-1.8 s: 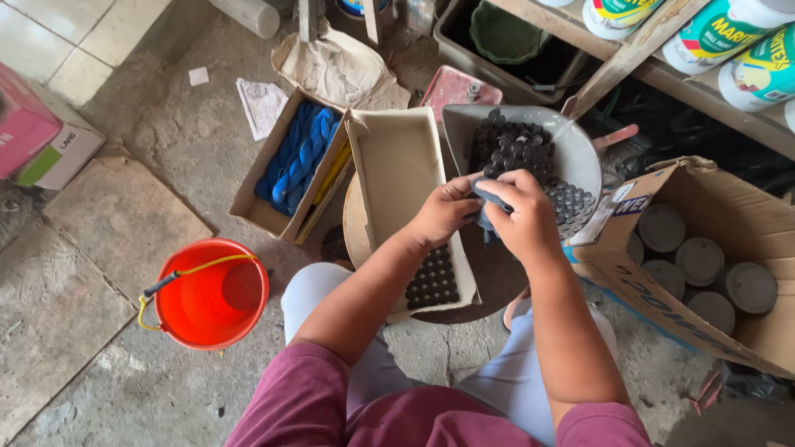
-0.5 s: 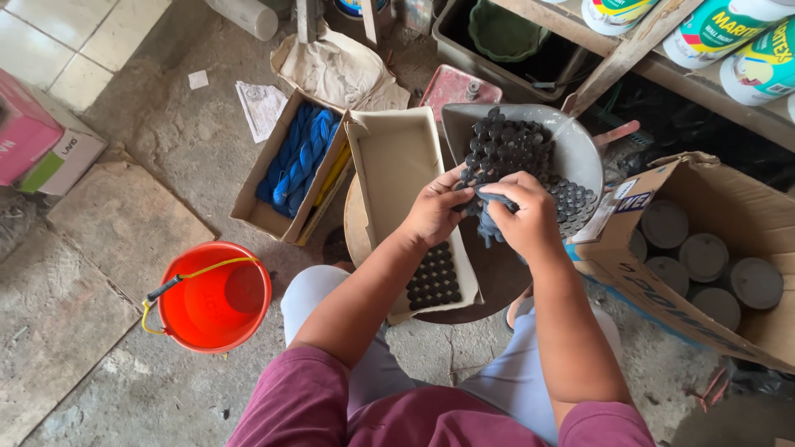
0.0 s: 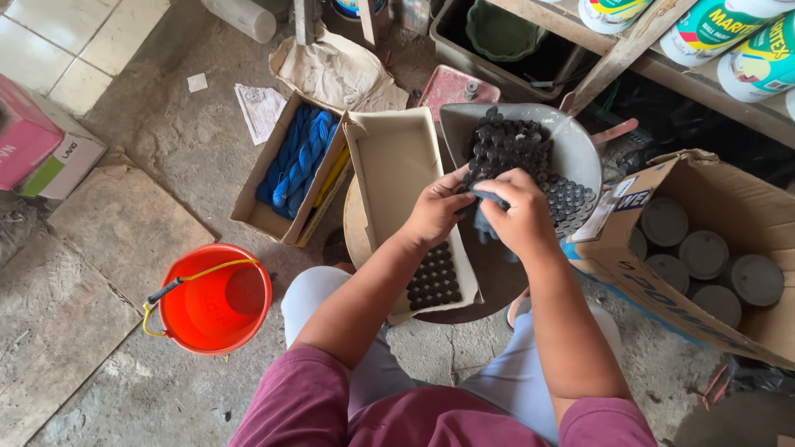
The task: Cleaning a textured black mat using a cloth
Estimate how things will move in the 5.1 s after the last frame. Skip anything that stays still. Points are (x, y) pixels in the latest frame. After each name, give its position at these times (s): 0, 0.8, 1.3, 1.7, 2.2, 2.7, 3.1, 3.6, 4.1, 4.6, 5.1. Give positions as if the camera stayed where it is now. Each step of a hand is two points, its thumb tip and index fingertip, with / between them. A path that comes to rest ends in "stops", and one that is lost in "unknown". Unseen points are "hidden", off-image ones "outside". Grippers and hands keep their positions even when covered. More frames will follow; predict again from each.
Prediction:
black textured mat: (494, 164) (496, 165) (500, 171) (481, 165) (483, 175) (481, 170) (482, 174) (485, 176) (490, 176) (490, 178) (486, 184)
blue-grey cloth: (488, 212) (488, 206) (533, 216) (508, 216) (499, 203) (484, 207) (501, 206) (501, 204) (498, 222) (496, 211) (526, 228)
left hand: (476, 195)/(476, 163) (482, 194)/(482, 161) (471, 190)/(474, 157) (454, 172)/(460, 155) (460, 172)/(464, 166) (455, 170)/(461, 163) (456, 172)/(463, 165) (467, 175)/(474, 175) (466, 181)/(473, 182) (464, 177)/(470, 179) (454, 161)/(466, 149)
right hand: (489, 196)/(476, 186) (490, 192)/(478, 177) (544, 182)/(538, 169) (517, 183)/(519, 168) (500, 181)/(497, 162) (477, 201)/(469, 194) (498, 187)/(498, 179) (497, 186)/(496, 178) (489, 208)/(485, 197) (491, 202)/(490, 191) (519, 194)/(519, 184)

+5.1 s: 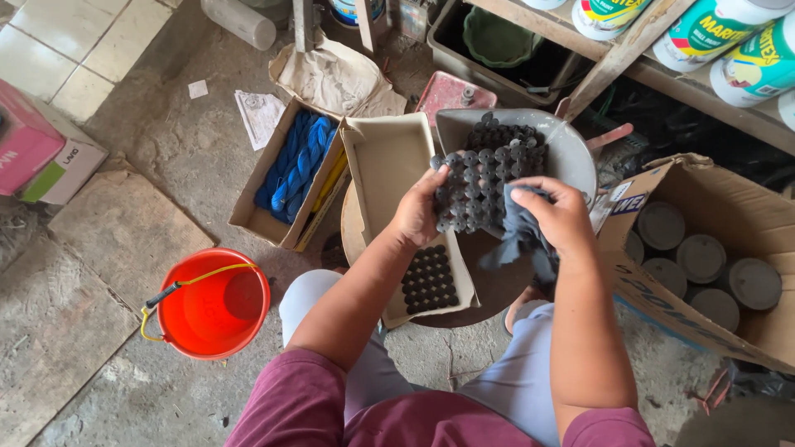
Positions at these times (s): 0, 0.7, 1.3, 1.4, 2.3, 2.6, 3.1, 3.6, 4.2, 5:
black textured mat: (482, 187) (492, 160) (491, 161) (492, 162) (492, 162) (490, 159) (482, 151) stops
blue-grey cloth: (522, 231) (493, 205) (488, 204) (485, 203) (495, 209) (495, 208) (504, 217) (490, 202) (477, 210) (480, 219)
left hand: (450, 165)/(462, 153) (459, 182)/(467, 174) (460, 183)/(465, 175) (461, 186)/(466, 178) (465, 182)/(472, 174) (464, 181)/(471, 172) (452, 171)/(459, 162) (451, 173)/(459, 164) (448, 176)/(456, 167) (456, 179)/(462, 173)
right hand: (515, 197)/(515, 188) (487, 189)/(487, 180) (480, 189)/(479, 181) (476, 194)/(475, 186) (490, 181)/(493, 175) (493, 182)/(496, 175) (497, 189)/(500, 180) (485, 180)/(487, 175) (467, 194)/(467, 187) (477, 194)/(477, 185)

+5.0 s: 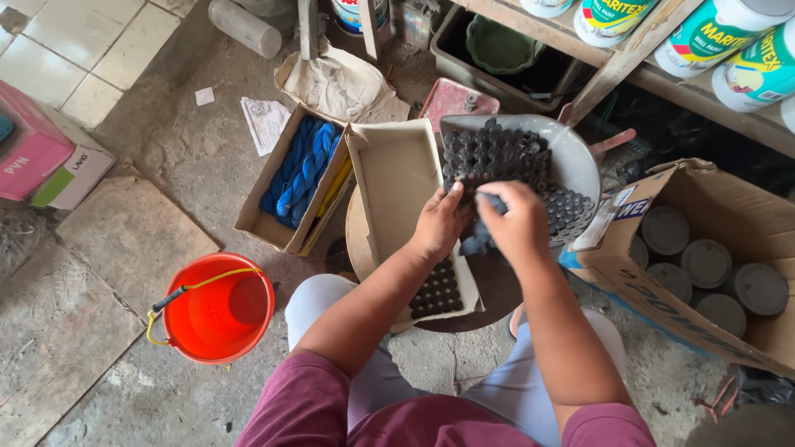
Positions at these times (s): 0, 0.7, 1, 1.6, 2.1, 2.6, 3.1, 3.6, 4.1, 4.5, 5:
black textured mat: (482, 161) (483, 156) (478, 152) (482, 155) (486, 161) (491, 168) (484, 170) (490, 167) (481, 165) (490, 160) (499, 173)
blue-grey cloth: (483, 223) (510, 226) (494, 217) (532, 216) (514, 220) (503, 215) (482, 221) (488, 214) (480, 231) (511, 232) (492, 218)
left hand: (459, 184)/(465, 178) (450, 178)/(462, 169) (449, 178)/(458, 168) (449, 177)/(460, 167) (457, 181)/(467, 171) (465, 186)/(479, 181) (458, 190)/(473, 187) (463, 191)/(476, 184) (463, 188)/(471, 181) (459, 183)/(476, 174) (480, 196)/(490, 192)
right hand: (480, 198)/(480, 190) (505, 190)/(508, 184) (488, 192)/(488, 187) (539, 175)/(544, 169) (516, 184)/(519, 179) (503, 186)/(505, 180) (471, 203)/(473, 194) (477, 201)/(476, 191) (473, 207)/(488, 188) (508, 192)/(522, 180) (479, 196)/(481, 190)

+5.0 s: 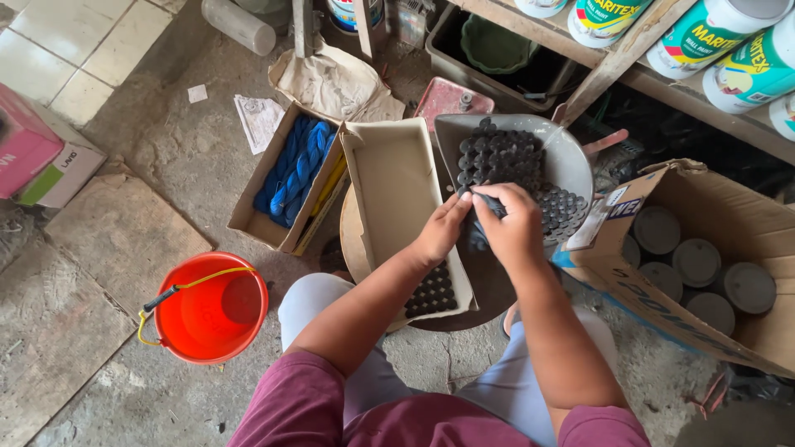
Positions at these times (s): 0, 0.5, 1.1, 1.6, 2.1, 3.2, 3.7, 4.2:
black textured mat: (492, 171) (494, 175) (495, 181) (499, 181) (501, 180) (503, 182) (496, 194) (486, 203)
blue-grey cloth: (486, 216) (490, 218) (521, 216) (491, 213) (495, 220) (497, 224) (525, 233) (512, 226)
left hand: (474, 195)/(483, 191) (477, 200)/(485, 197) (474, 195)/(482, 194) (474, 207)/(479, 207) (480, 207)/(484, 210) (484, 206)/(490, 199) (468, 199)/(479, 197) (469, 194)/(475, 188)
right hand: (472, 195)/(474, 188) (489, 190)/(489, 183) (532, 175)/(534, 165) (481, 199)/(480, 191) (484, 201)/(486, 195) (488, 201)/(489, 192) (517, 191)/(522, 183) (505, 189)/(510, 180)

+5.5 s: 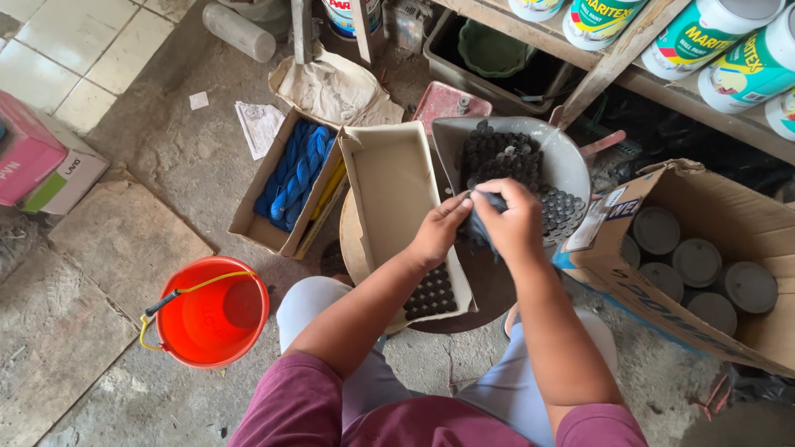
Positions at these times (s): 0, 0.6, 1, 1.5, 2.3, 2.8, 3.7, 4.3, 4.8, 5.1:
blue-grey cloth: (487, 217) (501, 220) (482, 220) (487, 220) (500, 216) (483, 220) (494, 218) (490, 215) (500, 230) (507, 221)
left hand: (471, 199)/(476, 190) (473, 200)/(477, 191) (470, 207)/(474, 190) (470, 202)/(474, 187) (473, 204)/(474, 188) (470, 204)/(473, 189) (473, 202)/(476, 186) (470, 205)/(475, 187) (467, 192)/(458, 168) (462, 184)/(462, 178)
right hand: (477, 192)/(478, 187) (506, 178)/(511, 173) (472, 193)/(474, 188) (480, 192)/(482, 186) (502, 182)/(506, 178) (471, 199)/(470, 195) (491, 188)/(491, 183) (489, 184)/(490, 179) (500, 183)/(508, 179) (510, 176)/(522, 173)

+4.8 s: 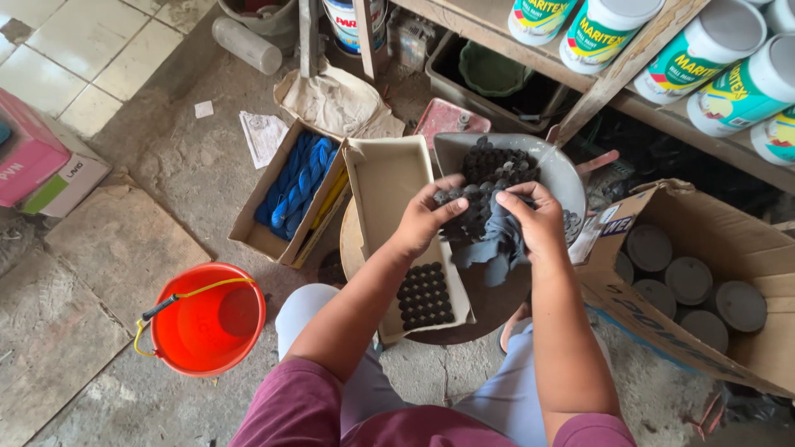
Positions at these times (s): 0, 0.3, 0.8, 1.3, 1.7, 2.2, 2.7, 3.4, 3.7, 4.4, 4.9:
black textured mat: (473, 212) (473, 214) (467, 225) (466, 229) (471, 223) (477, 207) (470, 220) (467, 228) (468, 231) (475, 219) (469, 224)
blue-grey cloth: (499, 240) (506, 231) (491, 221) (483, 224) (504, 234) (507, 242) (489, 224) (483, 223) (486, 228) (506, 231) (482, 234)
left hand: (468, 202)/(460, 179) (463, 194)/(463, 189) (466, 200)/(470, 203) (462, 200)/(467, 205) (464, 194)/(470, 203) (464, 200)/(462, 181) (478, 211)/(479, 202) (474, 218)/(480, 202) (474, 221)/(482, 203) (475, 214)/(476, 199) (474, 214)/(477, 206)
right hand: (500, 194)/(507, 191) (510, 188)/(522, 185) (479, 193)/(481, 189) (470, 198)/(470, 195) (507, 192)/(511, 185) (505, 199)/(510, 192) (483, 193)/(486, 190) (480, 191)/(483, 189) (484, 192)/(487, 190) (514, 188)/(522, 183) (470, 206)/(473, 201)

